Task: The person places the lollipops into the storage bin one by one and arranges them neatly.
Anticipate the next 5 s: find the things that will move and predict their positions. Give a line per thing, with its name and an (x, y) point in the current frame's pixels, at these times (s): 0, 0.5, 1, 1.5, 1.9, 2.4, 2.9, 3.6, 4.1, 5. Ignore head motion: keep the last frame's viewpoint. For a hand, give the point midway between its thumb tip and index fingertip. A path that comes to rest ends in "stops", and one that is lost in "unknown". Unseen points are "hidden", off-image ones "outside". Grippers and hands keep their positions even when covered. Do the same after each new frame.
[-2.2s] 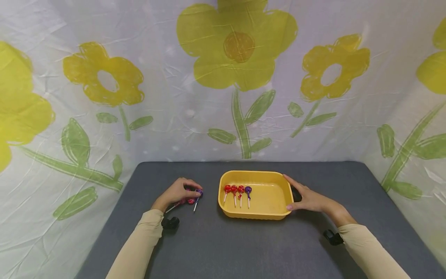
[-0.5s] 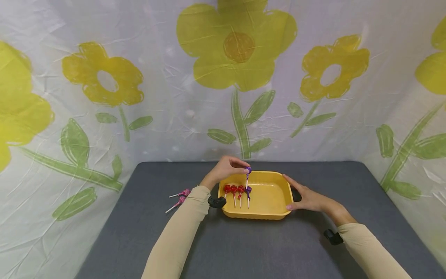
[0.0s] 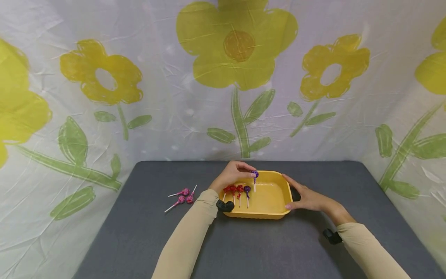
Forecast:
purple lollipop: (255, 177) (258, 182) (257, 187) (257, 189) (256, 191) stops
left hand: (251, 173) (254, 177) (255, 183) (254, 185) (254, 187) (253, 188) (253, 188) (253, 188) (253, 183) (233, 169)

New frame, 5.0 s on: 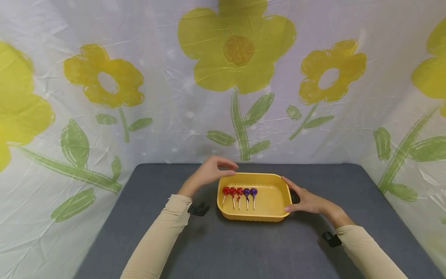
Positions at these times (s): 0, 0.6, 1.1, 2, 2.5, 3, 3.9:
left hand: (233, 171) (194, 174) (183, 183) (184, 192) (183, 192) (183, 193) (184, 188)

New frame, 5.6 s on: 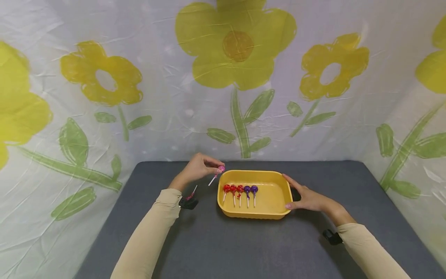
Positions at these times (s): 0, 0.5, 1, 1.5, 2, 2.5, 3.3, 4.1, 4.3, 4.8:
pink lollipop: (219, 171) (232, 167) (245, 168) (255, 170) (258, 172) (261, 176) (261, 185) (262, 188) stops
left hand: (219, 169) (232, 164) (244, 164) (254, 166) (257, 168) (258, 172) (260, 181) (261, 185) stops

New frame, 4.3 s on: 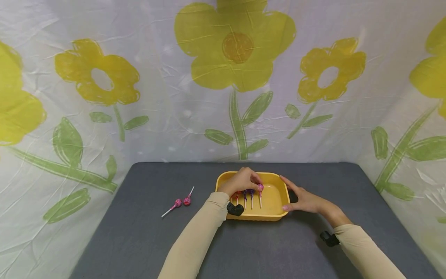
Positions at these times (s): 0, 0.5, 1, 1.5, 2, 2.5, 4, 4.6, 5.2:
left hand: (259, 186) (259, 187) (258, 188) (258, 188) (256, 186) (251, 175) (176, 200) stops

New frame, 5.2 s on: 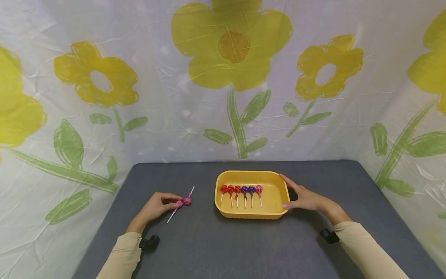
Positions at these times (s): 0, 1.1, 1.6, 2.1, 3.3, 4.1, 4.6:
pink lollipop: (178, 205) (193, 186) (212, 176) (229, 170) (250, 170) (260, 174) (263, 177)
left hand: (178, 202) (193, 183) (212, 173) (228, 166) (250, 167) (259, 170) (261, 173)

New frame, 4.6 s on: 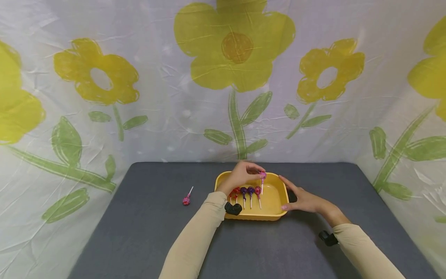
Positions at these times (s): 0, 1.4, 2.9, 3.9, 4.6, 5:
pink lollipop: (263, 178) (267, 189) stops
left hand: (260, 174) (264, 185) stops

